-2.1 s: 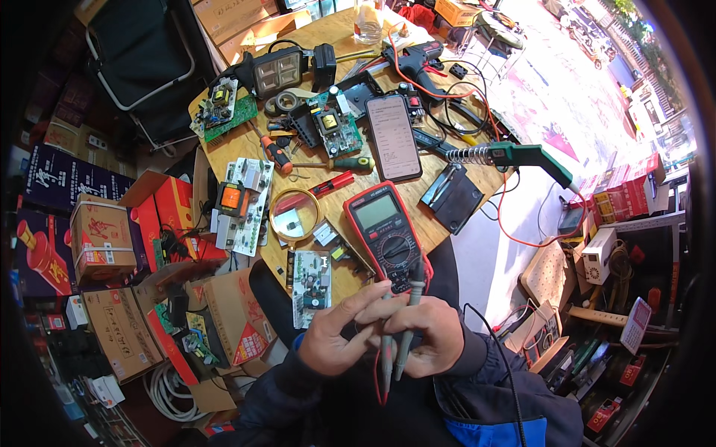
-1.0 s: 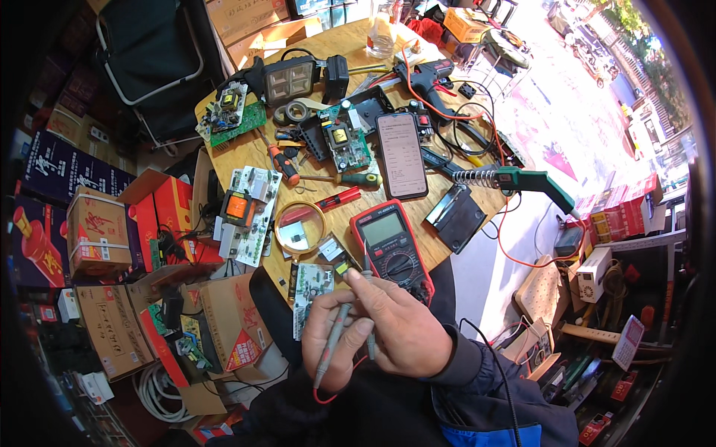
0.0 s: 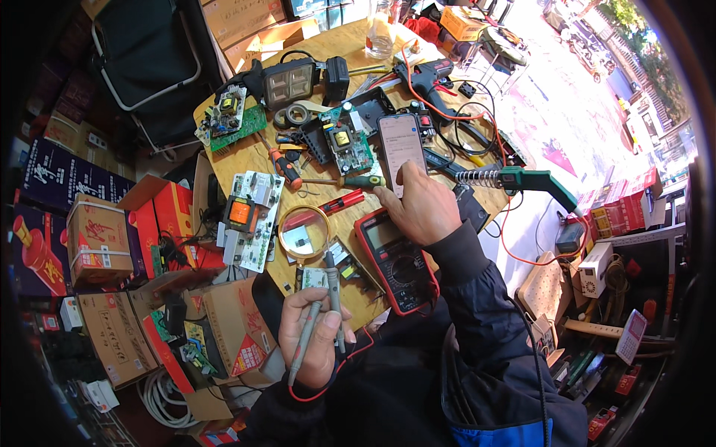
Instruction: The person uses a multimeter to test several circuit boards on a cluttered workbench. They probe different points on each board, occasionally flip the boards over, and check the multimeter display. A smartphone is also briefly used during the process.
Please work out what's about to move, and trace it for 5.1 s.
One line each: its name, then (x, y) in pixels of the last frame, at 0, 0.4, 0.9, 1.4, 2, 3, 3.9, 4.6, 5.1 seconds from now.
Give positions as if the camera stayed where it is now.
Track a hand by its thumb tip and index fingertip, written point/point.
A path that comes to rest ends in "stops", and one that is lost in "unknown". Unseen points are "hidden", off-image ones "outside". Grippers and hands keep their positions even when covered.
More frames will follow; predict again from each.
gray multimeter probe with red tip and lead: (307, 333) (307, 333) (311, 333) (339, 344) (297, 358) (324, 340) (321, 344) (327, 340) (336, 333)
gray multimeter probe with black tip and lead: (335, 296) (335, 296) (340, 296) (372, 306) (433, 310) (395, 216) (424, 256) (424, 251) (385, 292)
left hand: (331, 315)/(320, 289) (333, 316)/(322, 290) (337, 314)/(326, 290) (365, 329)/(359, 302) (321, 326)/(340, 305) (354, 335)/(348, 304) (351, 339)/(345, 307) (355, 336)/(349, 304) (373, 335)/(356, 297)
right hand: (379, 192)/(408, 185) (377, 193)/(406, 186) (386, 226)/(402, 208) (383, 320)/(354, 289) (405, 292)/(412, 281) (374, 214)/(401, 197) (389, 260)/(420, 206) (390, 260)/(422, 226) (372, 297)/(370, 264)

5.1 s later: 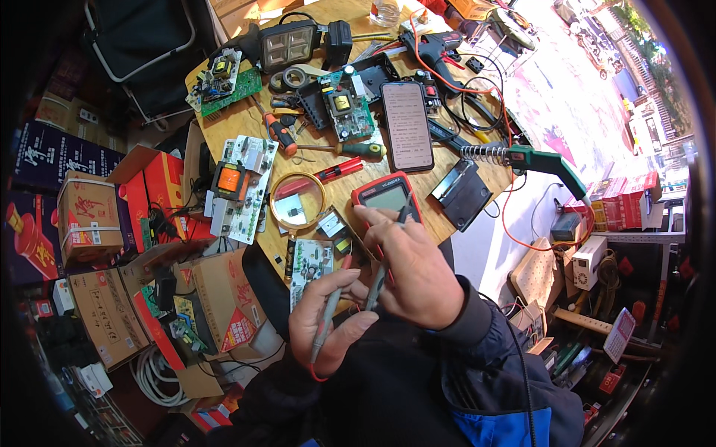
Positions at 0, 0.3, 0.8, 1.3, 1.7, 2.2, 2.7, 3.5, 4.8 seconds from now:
gray multimeter probe with red tip and lead: (329, 312) (328, 310) (295, 301) stops
gray multimeter probe with black tip and lead: (383, 268) (375, 272) (336, 248) stops
left hand: (368, 314)/(351, 273) (368, 312)/(350, 273) (326, 298)/(307, 266) (324, 300)/(310, 268) stops
right hand: (368, 273)/(368, 237) (362, 280)/(350, 237) (444, 181)/(439, 150) (424, 154)/(416, 127) (444, 150)/(434, 119) (417, 152)/(413, 126) (433, 144)/(432, 114) (433, 147)/(429, 114) (406, 152)/(412, 128)

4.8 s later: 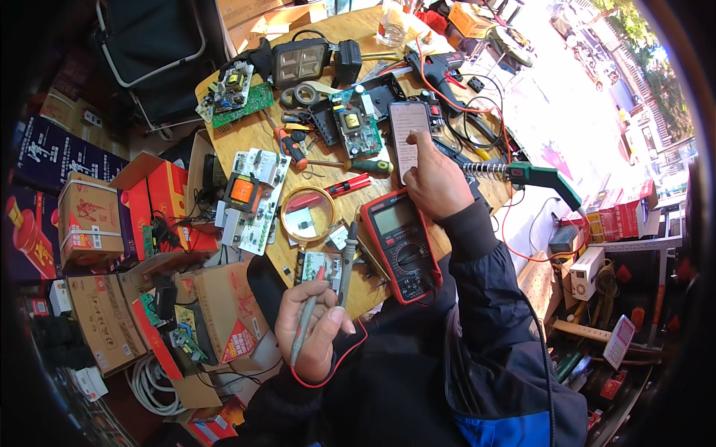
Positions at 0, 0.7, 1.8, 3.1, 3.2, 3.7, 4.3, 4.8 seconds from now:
gray multimeter probe with red tip and lead: (307, 315) (305, 312) (308, 310) (306, 312) (306, 312) (302, 319) (307, 356) (300, 346)
gray multimeter probe with black tip and lead: (348, 264) (346, 261) (349, 258) (347, 260) (347, 260) (344, 267) (352, 300) (343, 291)
left hand: (334, 310)/(322, 282) (332, 308)/(320, 279) (334, 307)/(322, 278) (334, 310)/(320, 280) (333, 309)/(320, 280) (330, 315)/(318, 286) (337, 349)/(323, 319) (331, 341)/(315, 311)
right hand: (412, 169)/(417, 146) (420, 179)/(416, 156) (444, 170)/(426, 144) (429, 191)/(419, 165) (430, 190)/(420, 164) (456, 202)/(446, 174) (409, 306)/(407, 294) (414, 291)/(397, 265)

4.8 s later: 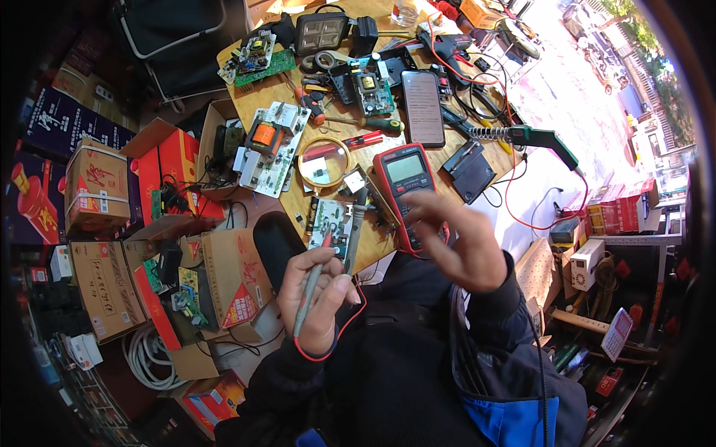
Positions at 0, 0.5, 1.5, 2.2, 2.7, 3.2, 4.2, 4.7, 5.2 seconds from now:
gray multimeter probe with red tip and lead: (310, 286) (324, 303) (261, 307) (271, 314) (278, 307) (260, 312) (236, 285) (231, 294) (232, 300)
gray multimeter probe with black tip and lead: (356, 229) (383, 266) (399, 284) (341, 274) (355, 274) (374, 268) (394, 246) (402, 250) (443, 165)
left hand: (342, 281)/(327, 250) (352, 294)/(347, 264) (273, 291)/(264, 279) (293, 301)/(292, 292) (311, 300)/(300, 283) (286, 300)/(284, 284) (250, 257)/(249, 245) (238, 263)/(243, 249) (238, 270)/(246, 254)
right hand: (424, 231)/(409, 202) (385, 274)/(372, 253) (402, 291)/(377, 281) (332, 296)/(322, 282) (339, 291)/(334, 282) (353, 282)/(348, 271) (370, 259)/(371, 244) (378, 256)/(363, 231) (423, 159)/(440, 151)

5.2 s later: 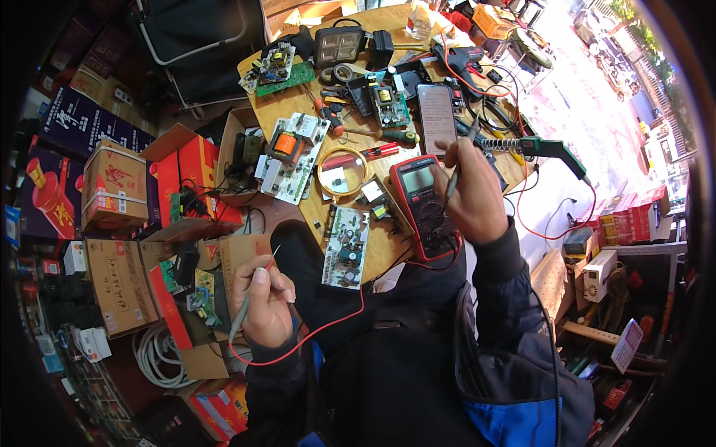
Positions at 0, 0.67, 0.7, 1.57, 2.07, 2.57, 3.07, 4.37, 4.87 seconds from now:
gray multimeter probe with red tip and lead: (249, 299) (248, 289) (248, 289) (255, 282) (257, 279) (258, 278) (259, 278) (271, 288) (270, 281)
gray multimeter probe with black tip and lead: (455, 175) (447, 130) (448, 130) (440, 128) (457, 139) (493, 146) (474, 161) (451, 228) (435, 259)
left hand: (257, 271)/(265, 257) (256, 260)/(266, 249) (256, 260)/(267, 248) (265, 257)/(273, 244) (267, 254)/(276, 242) (269, 250)/(279, 240) (271, 252)/(279, 240) (289, 262)/(291, 245) (284, 254)/(281, 243)
right hand: (437, 170)/(452, 162) (445, 139)/(444, 133) (447, 140)/(445, 135) (439, 133)/(438, 126) (458, 143)/(454, 136) (471, 164)/(484, 149) (463, 170)/(470, 162) (454, 245)/(430, 213) (418, 256)/(410, 243)

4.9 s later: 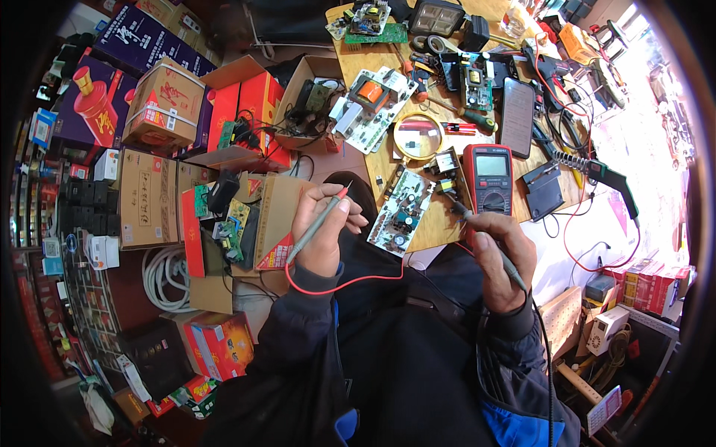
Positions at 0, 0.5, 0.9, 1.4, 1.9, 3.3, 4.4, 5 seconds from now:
gray multimeter probe with red tip and lead: (317, 225) (318, 207) (325, 203) (306, 165) (307, 144) (302, 142) (314, 147) (311, 152)
gray multimeter probe with black tip and lead: (492, 246) (479, 239) (481, 234) (479, 236) (482, 236) (496, 229) (489, 219) (492, 220)
white circuit board with orange transformer: (375, 103) (375, 103) (375, 103) (372, 102) (369, 105) (381, 109) (389, 115) (394, 130)
left hand: (339, 200)/(339, 189) (344, 183)/(342, 172) (351, 179)/(351, 168) (330, 149)/(332, 135) (324, 130)/(331, 124) (324, 128)/(335, 122) (339, 134)/(347, 124) (326, 144)/(343, 135)
right hand: (478, 238)/(473, 223) (461, 237)/(464, 214) (462, 229)/(464, 210) (458, 230)/(461, 210) (458, 227)/(461, 207) (481, 225)/(480, 209) (471, 215)/(470, 198) (474, 215)/(473, 198)

